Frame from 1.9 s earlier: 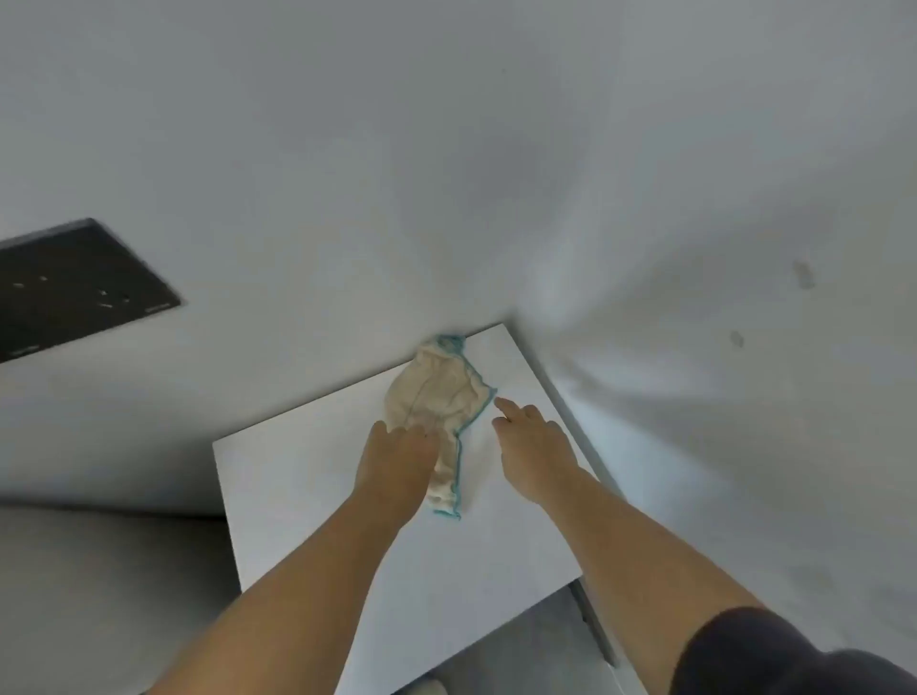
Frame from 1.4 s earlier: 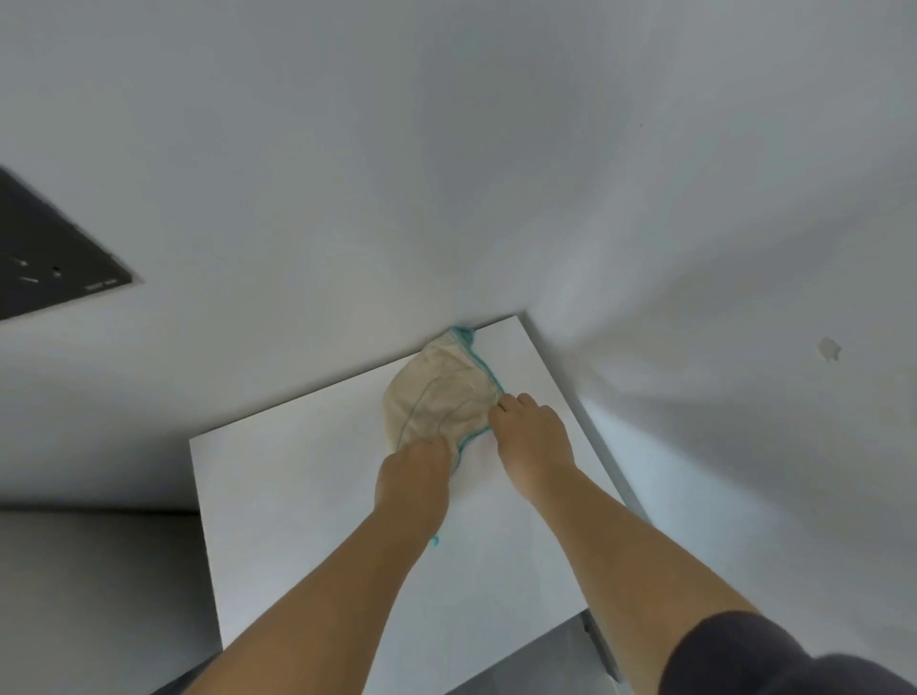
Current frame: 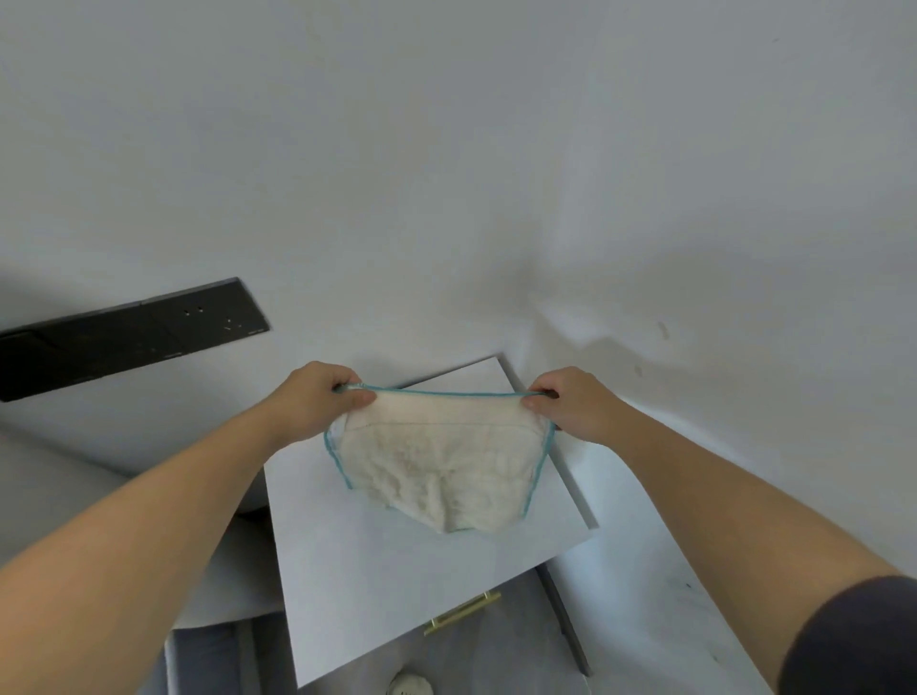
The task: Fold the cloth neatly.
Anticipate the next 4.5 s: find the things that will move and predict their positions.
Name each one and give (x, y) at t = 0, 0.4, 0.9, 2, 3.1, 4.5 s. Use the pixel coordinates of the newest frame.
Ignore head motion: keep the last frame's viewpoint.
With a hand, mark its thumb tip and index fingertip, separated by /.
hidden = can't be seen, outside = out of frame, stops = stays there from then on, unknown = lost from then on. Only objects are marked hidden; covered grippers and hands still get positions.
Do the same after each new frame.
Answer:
beige cloth with teal trim: (440, 454) (443, 374) (438, 487) (434, 513) (438, 417) (439, 477)
left hand: (370, 395)/(361, 409) (341, 365)/(367, 359) (357, 533)/(371, 536) (379, 513)/(366, 514) (335, 394)/(331, 412) (415, 429)/(437, 433)
right hand: (528, 398)/(529, 412) (546, 364)/(539, 377) (523, 545)/(523, 558) (503, 507)/(503, 505) (535, 399)/(538, 407) (439, 424)/(434, 433)

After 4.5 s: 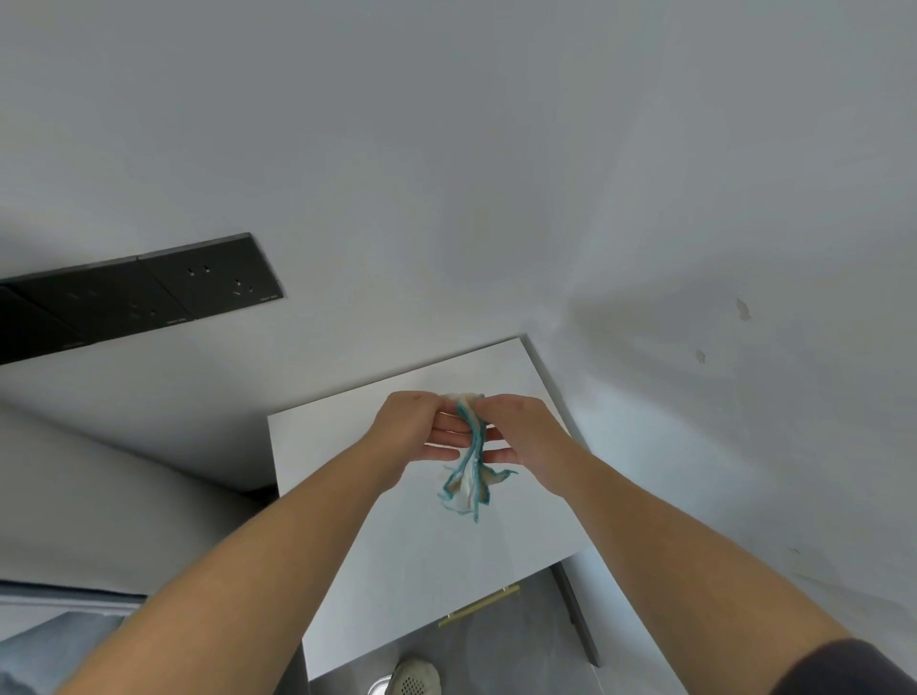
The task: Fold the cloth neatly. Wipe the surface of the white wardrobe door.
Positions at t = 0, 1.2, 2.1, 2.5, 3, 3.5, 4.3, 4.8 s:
beige cloth with teal trim: (468, 466) (441, 480) (469, 431) (673, 352) hidden hidden hidden hidden
left hand: (444, 412)/(467, 417) (405, 501)/(410, 484) (441, 401)/(441, 393) (570, 290)/(619, 247) unknown
right hand: (470, 408)/(463, 417) (501, 514)/(481, 505) (494, 432)/(506, 436) (735, 379)/(721, 308) unknown

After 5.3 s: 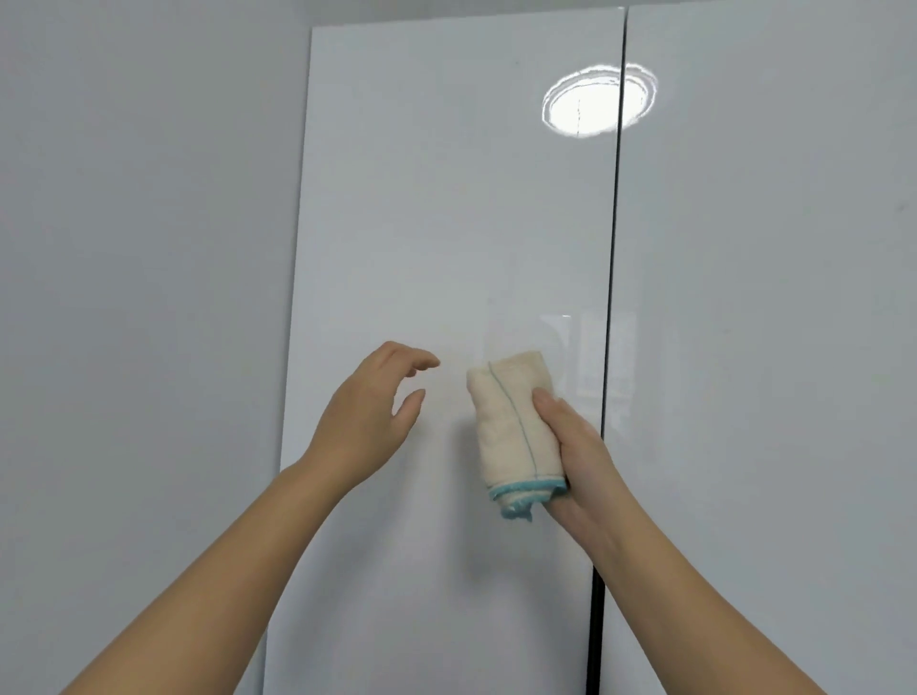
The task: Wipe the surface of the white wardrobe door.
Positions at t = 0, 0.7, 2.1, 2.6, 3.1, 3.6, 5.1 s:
beige cloth with teal trim: (516, 430) (579, 98) (561, 27) (472, 34) (460, 33) (341, 31) (416, 61)
left hand: (417, 389)/(436, 364) (343, 190)/(340, 138) (308, 168)/(309, 117) (307, 168)/(309, 115) (307, 165)/(305, 108) (305, 162)/(295, 97) (293, 163)/(285, 96)
right hand: (531, 394)/(508, 398) (584, 40)/(607, 23) (563, 53)/(563, 19) (465, 20)/(478, 29) (453, 22)/(460, 22) (345, 35)/(333, 28) (443, 79)/(419, 61)

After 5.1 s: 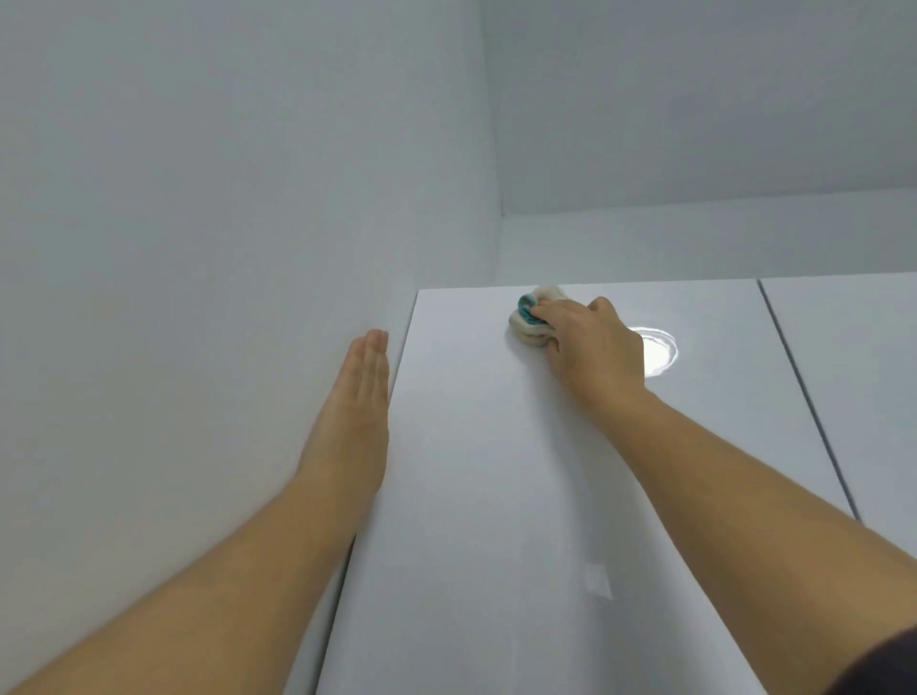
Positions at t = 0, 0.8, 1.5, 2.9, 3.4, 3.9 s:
beige cloth with teal trim: (537, 318) (726, 319) (498, 330) (744, 371) (696, 376) (482, 400)
left hand: (385, 417)/(395, 347) (386, 419)/(395, 351) (387, 413)/(396, 342) (391, 407)/(399, 342) (440, 359)/(450, 387) (444, 317)/(423, 339)
right hand: (569, 335)/(539, 318) (743, 338)/(733, 310) (493, 354)/(495, 320) (777, 406)/(763, 354) (711, 408)/(699, 370) (501, 431)/(490, 406)

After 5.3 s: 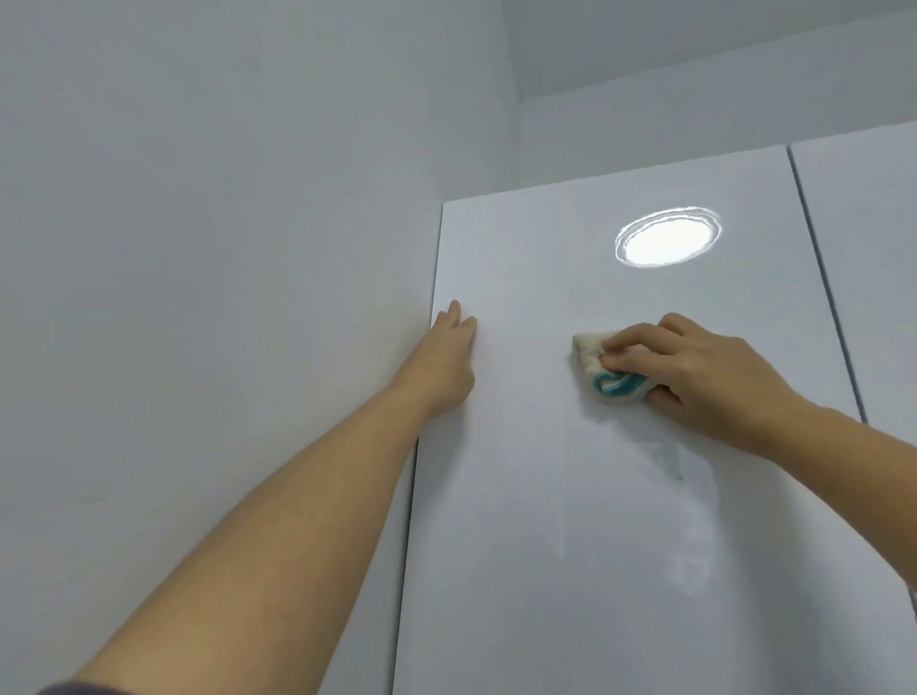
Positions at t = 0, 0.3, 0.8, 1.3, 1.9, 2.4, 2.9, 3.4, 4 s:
beige cloth with teal trim: (613, 368) (735, 332) (744, 393) (743, 406) (677, 523) (643, 421) (613, 377) (604, 464) (575, 379)
left hand: (444, 358)/(463, 348) (481, 359)/(503, 310) (468, 358)/(503, 320) (474, 361)/(505, 321) (470, 364)/(504, 328) (470, 364)/(504, 325) (470, 367)/(504, 329) (469, 368)/(503, 325) (455, 359)/(503, 330)
right hand: (653, 393)/(613, 369) (783, 351)/(749, 322) (793, 412)/(761, 386) (797, 420)/(759, 402) (720, 535)/(686, 517) (686, 430)/(656, 415) (641, 387)/(608, 365) (633, 456)/(608, 455) (589, 402)/(563, 367)

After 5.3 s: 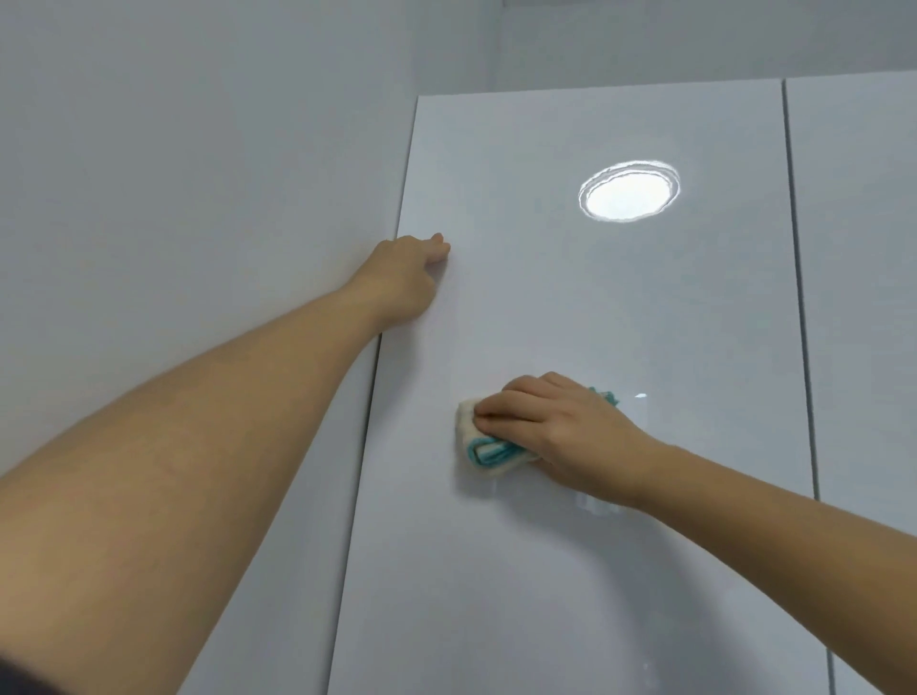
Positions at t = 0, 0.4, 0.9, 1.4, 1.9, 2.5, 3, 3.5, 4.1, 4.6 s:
beige cloth with teal trim: (502, 434) (465, 306) (424, 345) (400, 367) (423, 524) (520, 490) (579, 357) (625, 536) (697, 399) (711, 540)
left hand: (400, 271)/(441, 235) (406, 266)/(448, 241) (409, 261)/(438, 236) (408, 267)/(436, 239) (464, 322)/(454, 246) (471, 339)/(452, 242) (471, 344)/(456, 244) (496, 363)/(550, 298) (537, 421)/(567, 312) (548, 429)/(596, 349)
right hand: (519, 432)/(483, 421) (493, 318)/(461, 291) (450, 344)/(416, 325) (425, 370)/(395, 361) (427, 517)/(412, 523) (527, 475)/(503, 472) (602, 367)/(574, 341) (646, 527)/(607, 511) (720, 412)/(699, 372) (742, 526)/(710, 510)

